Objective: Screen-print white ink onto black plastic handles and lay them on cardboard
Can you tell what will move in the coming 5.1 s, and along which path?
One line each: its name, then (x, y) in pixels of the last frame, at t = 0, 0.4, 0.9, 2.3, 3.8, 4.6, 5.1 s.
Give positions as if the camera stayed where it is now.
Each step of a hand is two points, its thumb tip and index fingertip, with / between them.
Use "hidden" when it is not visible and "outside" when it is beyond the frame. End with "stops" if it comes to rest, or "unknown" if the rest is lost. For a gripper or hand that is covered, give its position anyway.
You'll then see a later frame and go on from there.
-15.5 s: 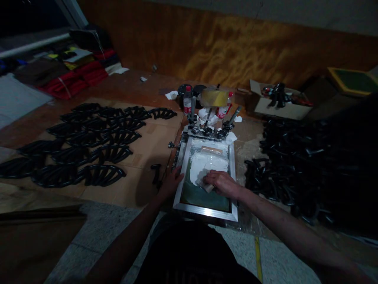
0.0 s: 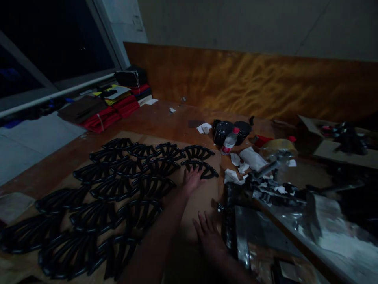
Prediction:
aluminium printing screen with yellow edge: (334, 241) (334, 241) (334, 241) (275, 265) (262, 211) (303, 275) (269, 258)
small squeegee: (328, 216) (328, 216) (328, 216) outside outside outside outside
black plastic handle: (286, 267) (286, 267) hidden hidden hidden outside outside
left hand: (205, 180)/(202, 171) (200, 180)/(197, 170) (208, 208)/(207, 203) (257, 281)/(245, 253) unknown
right hand: (202, 238)/(193, 221) (197, 241)/(192, 221) outside/(234, 265) outside outside unknown

